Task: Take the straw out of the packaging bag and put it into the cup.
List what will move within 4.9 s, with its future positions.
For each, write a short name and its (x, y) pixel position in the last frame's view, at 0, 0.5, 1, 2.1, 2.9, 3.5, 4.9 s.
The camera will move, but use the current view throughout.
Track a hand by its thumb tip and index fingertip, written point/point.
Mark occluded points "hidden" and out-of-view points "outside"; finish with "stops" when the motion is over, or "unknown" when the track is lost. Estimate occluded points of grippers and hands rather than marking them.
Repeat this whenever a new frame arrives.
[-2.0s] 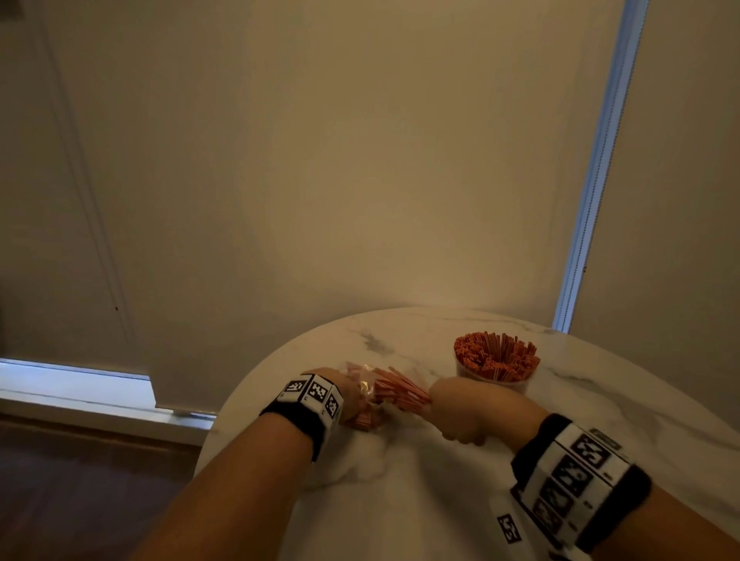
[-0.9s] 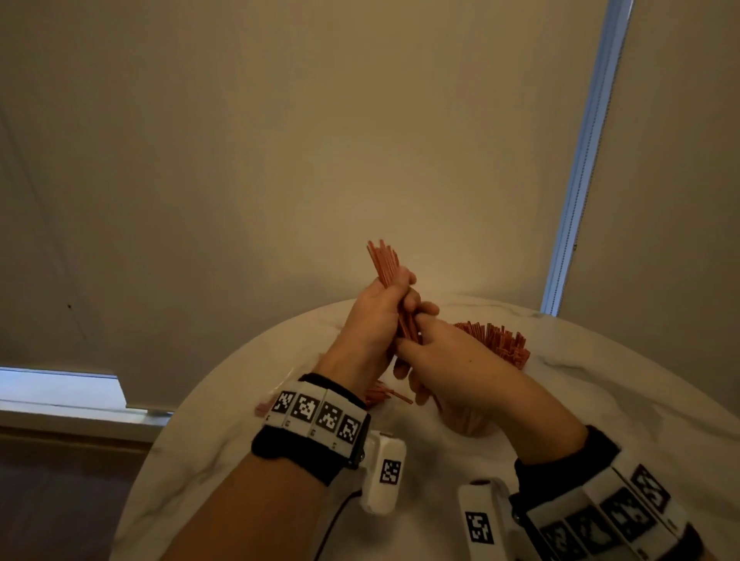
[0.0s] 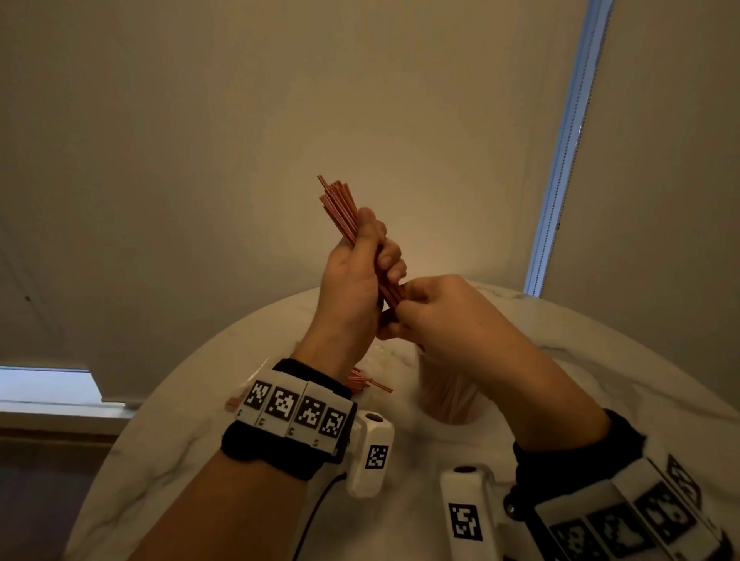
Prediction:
bundle of red straws: (363, 243) (391, 259) (394, 280) (434, 279) (500, 257) (479, 309) (471, 320)
left hand: (365, 208)/(382, 242) (421, 231)/(423, 242) (353, 206)/(381, 227) (413, 232)/(415, 273) (428, 249)/(433, 279) (482, 376)/(441, 315) (480, 376)/(443, 319)
right hand: (391, 315)/(384, 318) (403, 309)/(399, 308) (386, 300)/(417, 330) (453, 232)/(465, 272) (491, 221)/(485, 255) (449, 282)/(459, 291) (449, 316)/(446, 306)

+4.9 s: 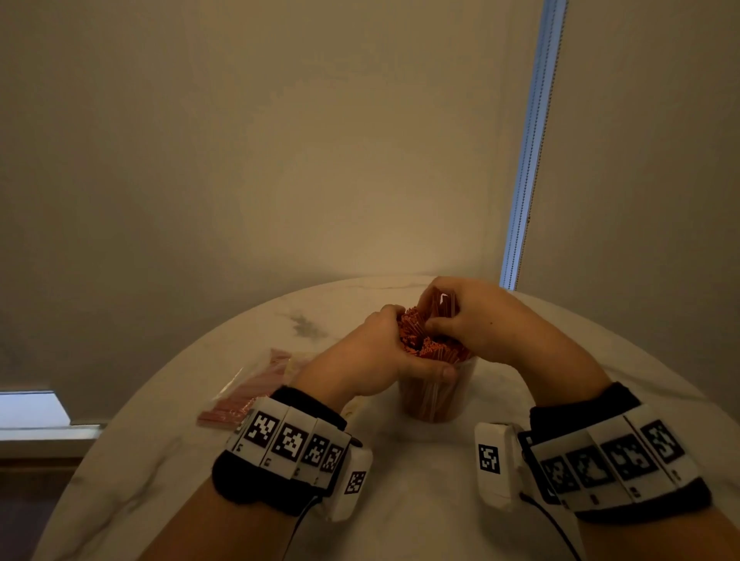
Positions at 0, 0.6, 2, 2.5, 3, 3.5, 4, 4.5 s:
left hand: (454, 374)/(416, 318) (455, 373)/(419, 321) (455, 373)/(408, 310) (444, 370)/(408, 316) (454, 372)/(408, 313) (375, 270)/(358, 279) (267, 437)/(267, 407) (274, 434)/(253, 376)
right hand: (421, 315)/(418, 305) (435, 274)/(431, 274) (428, 308)/(440, 305) (412, 313)/(409, 320) (428, 288)/(417, 288) (410, 278)/(403, 285) (325, 381)/(323, 382) (300, 406)/(307, 395)

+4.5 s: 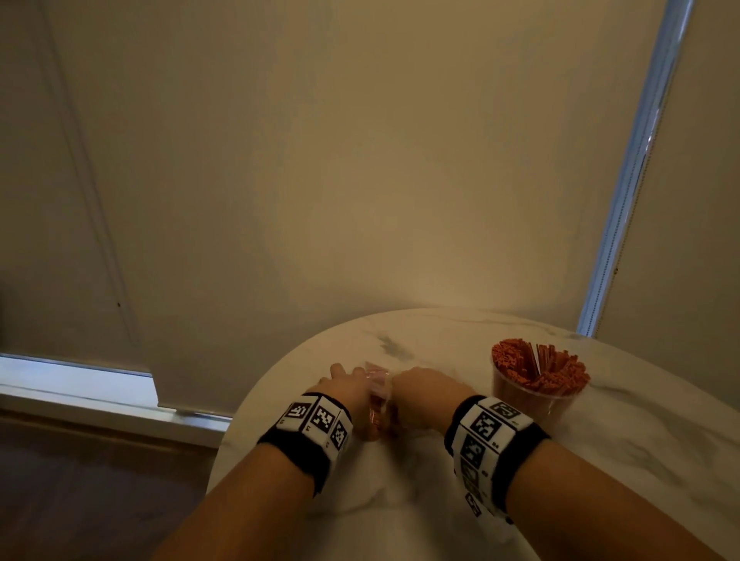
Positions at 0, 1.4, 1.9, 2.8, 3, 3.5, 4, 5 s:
bundle of red straws: hidden (445, 348) (440, 346) (439, 347) (430, 362) (432, 370) (433, 370) (414, 374)
single red straw: hidden (559, 480) (559, 480) (559, 480) (558, 517) (557, 462) (495, 455) (506, 464)
left hand: (378, 436)/(357, 383) (437, 301)/(453, 320) (421, 285)/(429, 312) (426, 286)/(441, 306) (411, 303)/(430, 324) (420, 318)/(432, 334) (404, 325)/(422, 338) (392, 321)/(408, 336)
right hand: (401, 416)/(404, 407) (457, 401)/(455, 381) (472, 400)/(470, 408) (493, 423)/(502, 428) (512, 500)/(541, 486) (506, 405)/(516, 408) (454, 382)/(471, 386) (500, 465)/(523, 478)

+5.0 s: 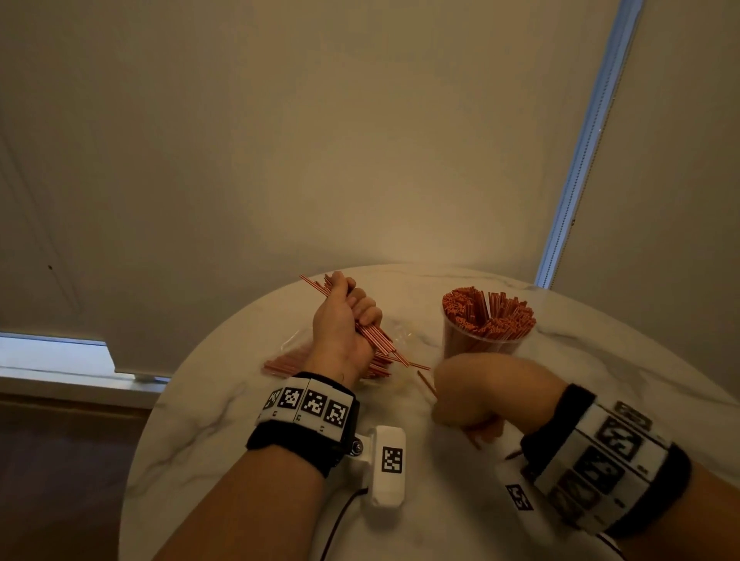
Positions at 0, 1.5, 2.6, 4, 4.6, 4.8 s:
bundle of red straws: (363, 325) (455, 279) (453, 276) (501, 235) (490, 264) (494, 275)
left hand: (340, 270)/(356, 285) (361, 220)/(372, 230) (454, 224)/(426, 269) (465, 216)/(477, 260) (498, 354)/(482, 306) (497, 354)/(465, 303)
right hand: (446, 410)/(467, 420) (460, 297)/(469, 312) (430, 297)/(460, 300) (485, 206)/(481, 225) (471, 253)/(474, 259) (472, 254)/(482, 267)

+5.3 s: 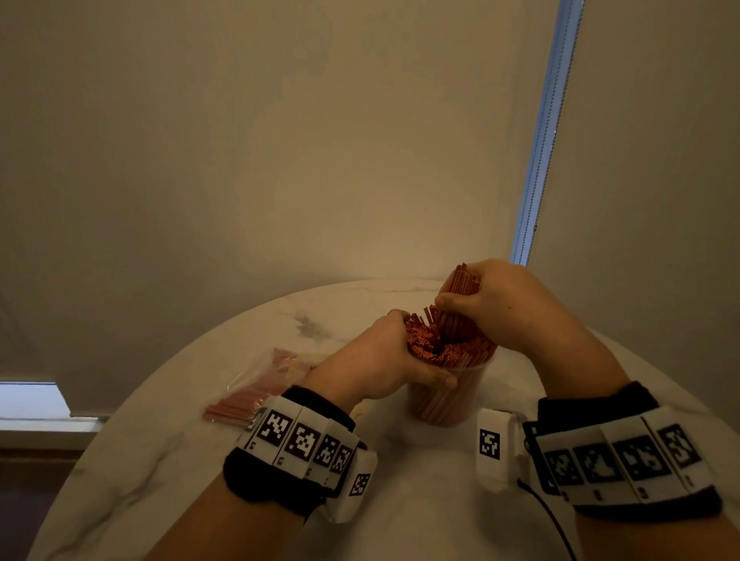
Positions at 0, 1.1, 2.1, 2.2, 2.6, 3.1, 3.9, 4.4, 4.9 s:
bundle of red straws: (456, 305) (457, 315) (435, 319) (426, 314) (453, 308) hidden hidden hidden hidden
left hand: (456, 382)/(433, 334) (450, 380)/(433, 332) (447, 377)/(422, 322) (442, 378)/(423, 324) (447, 377)/(423, 326) (449, 378)/(417, 317) (449, 380)/(417, 319) (382, 263)/(371, 280) (271, 435)/(257, 410)
right hand: (430, 292)/(445, 298) (437, 292)/(436, 284) (424, 290)/(423, 254) (405, 313)/(393, 279) (444, 271)/(436, 265) (427, 314)/(415, 299) (434, 299)/(427, 295) (403, 280)/(395, 289) (325, 391)/(335, 388)

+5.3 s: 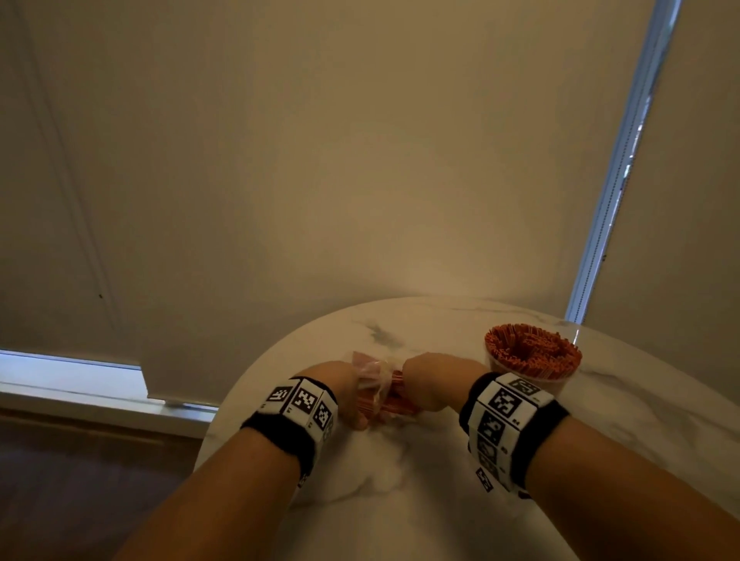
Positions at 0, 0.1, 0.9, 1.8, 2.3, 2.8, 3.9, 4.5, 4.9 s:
bundle of red straws: hidden hidden (470, 356) (470, 300) (488, 326) (492, 318) (525, 277) (561, 301) (545, 316)
left hand: (363, 423)/(351, 393) (363, 423)/(351, 393) (391, 309)/(359, 326) (458, 254)/(437, 255) (489, 274)/(498, 294) (480, 261)/(483, 303) (484, 260)/(508, 288) (556, 391)/(516, 336) (552, 389)/(521, 337)
right hand: (418, 394)/(422, 396) (425, 397)/(426, 400) (489, 379)/(496, 402) (480, 313)/(497, 332) (479, 330)/(484, 319) (478, 330)/(504, 322) (503, 256)/(502, 288) (543, 279)/(557, 306) (516, 307)/(524, 313)

